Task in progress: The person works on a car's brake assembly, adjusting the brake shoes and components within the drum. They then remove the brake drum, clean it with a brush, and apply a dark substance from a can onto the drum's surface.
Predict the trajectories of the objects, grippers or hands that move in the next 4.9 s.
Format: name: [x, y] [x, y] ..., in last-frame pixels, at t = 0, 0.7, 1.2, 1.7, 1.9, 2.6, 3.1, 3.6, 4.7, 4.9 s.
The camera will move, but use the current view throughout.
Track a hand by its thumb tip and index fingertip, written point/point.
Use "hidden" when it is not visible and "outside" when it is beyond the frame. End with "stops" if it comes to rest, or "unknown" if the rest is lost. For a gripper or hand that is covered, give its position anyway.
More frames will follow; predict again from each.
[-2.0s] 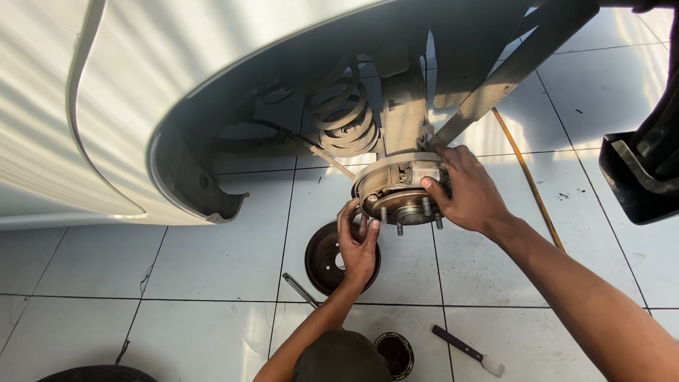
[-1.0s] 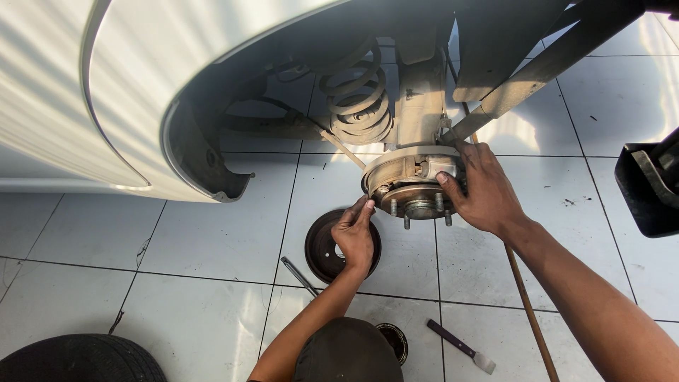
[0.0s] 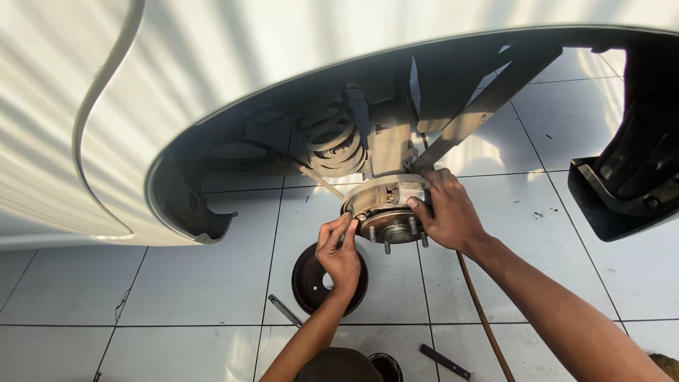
small piece of sandpaper: [348, 215] [338, 201] [329, 203] [349, 201] [346, 199] [340, 209] [344, 218] [343, 219] [342, 221] [353, 201]
left hand: [353, 223]/[348, 213] [337, 215]/[335, 207] [332, 211]/[331, 208] [346, 208]/[346, 203] [348, 212]/[348, 206] [339, 216]/[338, 212] [349, 223]/[343, 213] [349, 220]/[348, 220] [351, 222]/[348, 216] [356, 220]/[351, 202]
right hand: [411, 197]/[426, 168] [404, 194]/[415, 161] [401, 198]/[412, 165] [399, 197]/[409, 165] [399, 199]/[407, 165] [397, 198]/[405, 167] [408, 193]/[421, 161] [410, 194]/[421, 162] [409, 192]/[423, 161] [408, 199]/[422, 167]

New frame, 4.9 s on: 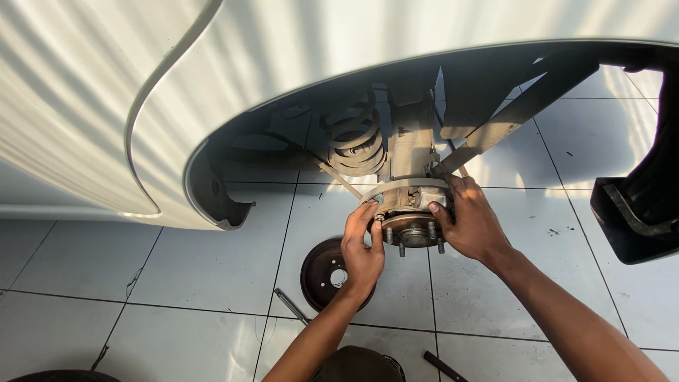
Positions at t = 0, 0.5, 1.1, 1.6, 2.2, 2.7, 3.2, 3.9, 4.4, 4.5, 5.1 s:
brake drum: [336, 277] [336, 277] [336, 277] [336, 277] [336, 277] [336, 277] [336, 277] [347, 262] [338, 266] [343, 270] [441, 299]
orange air hose: [463, 170] [463, 170] [463, 170] [463, 170] [463, 170] [369, 146] [316, 289] [212, 226] stops
small piece of sandpaper: [376, 202] [372, 203] [368, 204] [363, 224] [355, 306] [422, 321] [440, 325] [453, 311] [497, 299] [500, 308] hidden
left hand: [377, 221]/[373, 203] [402, 223]/[389, 198] [388, 226]/[371, 203] [374, 226]/[367, 215] [350, 307]/[352, 297] [401, 308]/[394, 285] [326, 288]/[328, 301] [321, 258]/[312, 256] [312, 266]/[301, 249] [322, 264]/[310, 246] [423, 294]/[416, 270]
right hand: [430, 204]/[446, 175] [428, 209]/[444, 181] [429, 204]/[447, 178] [430, 202]/[447, 171] [399, 304]/[377, 295] [429, 325]/[419, 313] [450, 321]/[444, 317] [463, 307]/[459, 313] [497, 295]/[497, 302] [501, 305]/[501, 311] [430, 325]/[427, 316]

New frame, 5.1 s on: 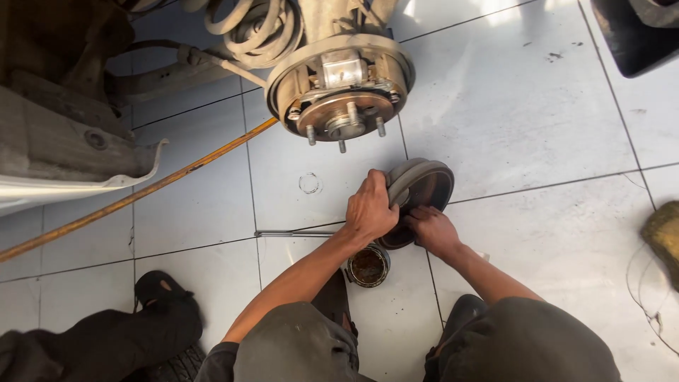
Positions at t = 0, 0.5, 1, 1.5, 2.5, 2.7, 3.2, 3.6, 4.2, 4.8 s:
brake drum: [418, 199] [407, 206] [421, 200] [427, 211] [429, 207] [432, 210] [432, 212] [443, 216] [454, 223] [466, 217]
dark-handled scraper: [455, 255] [455, 255] [455, 255] [455, 255] [455, 255] [483, 186] [497, 164] stops
left hand: [390, 202]/[377, 178] [384, 206]/[368, 188] [403, 211]/[392, 189] [408, 218]/[404, 192] [404, 221]/[426, 183] [406, 222]/[429, 182] [406, 220]/[425, 179] [411, 227]/[438, 191] [420, 230]/[451, 199] [442, 243]/[432, 196]
right hand: [412, 228]/[408, 219] [443, 246]/[429, 227] [428, 258]/[412, 228] [430, 256]/[421, 226] [447, 264]/[429, 229] [416, 269]/[413, 239] [408, 277]/[412, 250] [422, 263]/[426, 237] [405, 278]/[407, 262] [415, 261]/[420, 255]

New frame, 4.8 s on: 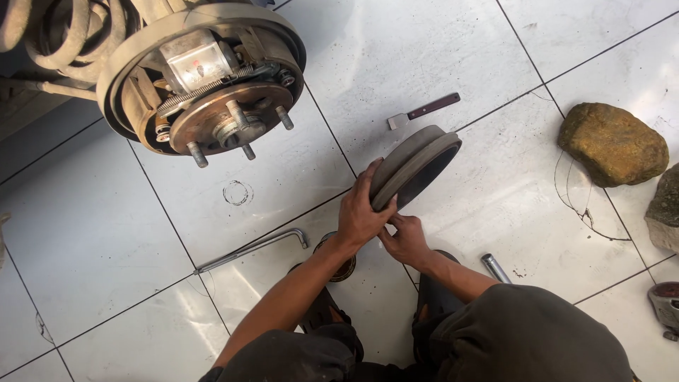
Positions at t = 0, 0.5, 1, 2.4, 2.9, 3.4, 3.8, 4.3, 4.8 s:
brake drum: [415, 171] [412, 180] [415, 188] [393, 202] [398, 188] [396, 184] [398, 184] [401, 186] [407, 164]
left hand: [399, 205]/[376, 160] [384, 210]/[372, 170] [389, 215]/[376, 179] [379, 219]/[385, 177] [374, 206]/[385, 169] [373, 198]/[385, 163] [372, 202]/[385, 164] [378, 199]/[391, 159] [403, 203]/[382, 160]
right hand: [377, 230]/[380, 222] [388, 230]/[386, 205] [387, 241]/[395, 205] unknown

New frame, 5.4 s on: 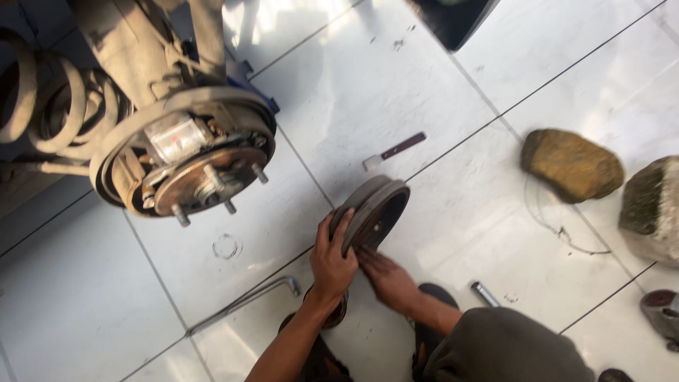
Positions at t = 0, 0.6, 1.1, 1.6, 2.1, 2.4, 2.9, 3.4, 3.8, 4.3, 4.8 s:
left hand: [345, 244]/[349, 211] [351, 251]/[354, 210] [348, 248]/[345, 209] [349, 251]/[354, 216] [347, 249]/[352, 218] [346, 250]/[350, 216] [348, 250]/[352, 217] [350, 249]/[357, 217] [357, 240]/[363, 202] [376, 253]/[347, 211] [361, 244]/[345, 219]
right hand: [380, 272]/[362, 251] [379, 269]/[371, 263] [388, 266]/[373, 248] [383, 283]/[368, 257] [394, 275]/[373, 250] [393, 266]/[372, 242] [383, 266]/[367, 248] [383, 268]/[369, 243] [364, 280]/[364, 264] [361, 264]/[358, 264] [375, 280]/[366, 258]

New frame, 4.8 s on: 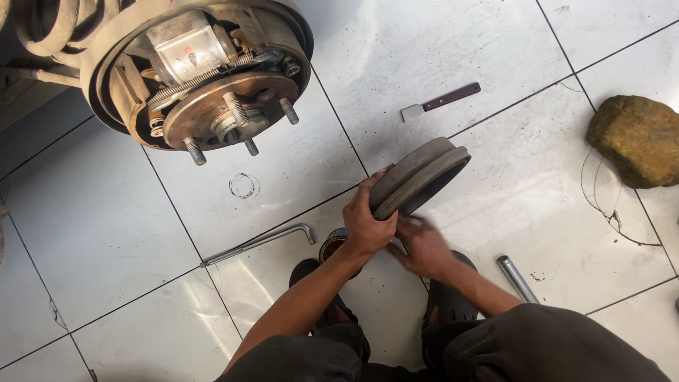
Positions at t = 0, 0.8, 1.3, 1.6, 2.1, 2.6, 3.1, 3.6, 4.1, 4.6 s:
brake drum: [420, 179] [422, 186] [422, 183] [421, 183] [423, 191] [423, 185] [439, 173] [429, 183] [435, 180] [434, 186]
left hand: [393, 200]/[379, 170] [390, 205]/[380, 175] [389, 203]/[378, 174] [391, 203]/[379, 175] [393, 205]/[383, 178] [398, 204]/[385, 174] [430, 198]/[399, 155] [407, 218]/[392, 170] [410, 219]/[397, 169] [409, 221]/[398, 173]
right hand: [400, 238]/[392, 214] [399, 251]/[400, 216] [391, 263]/[396, 220] [391, 264]/[396, 222] [410, 240]/[409, 203] [379, 258]/[384, 236] [406, 237]/[402, 222] [421, 231]/[415, 209] [428, 232]/[413, 204] [422, 244]/[411, 216]

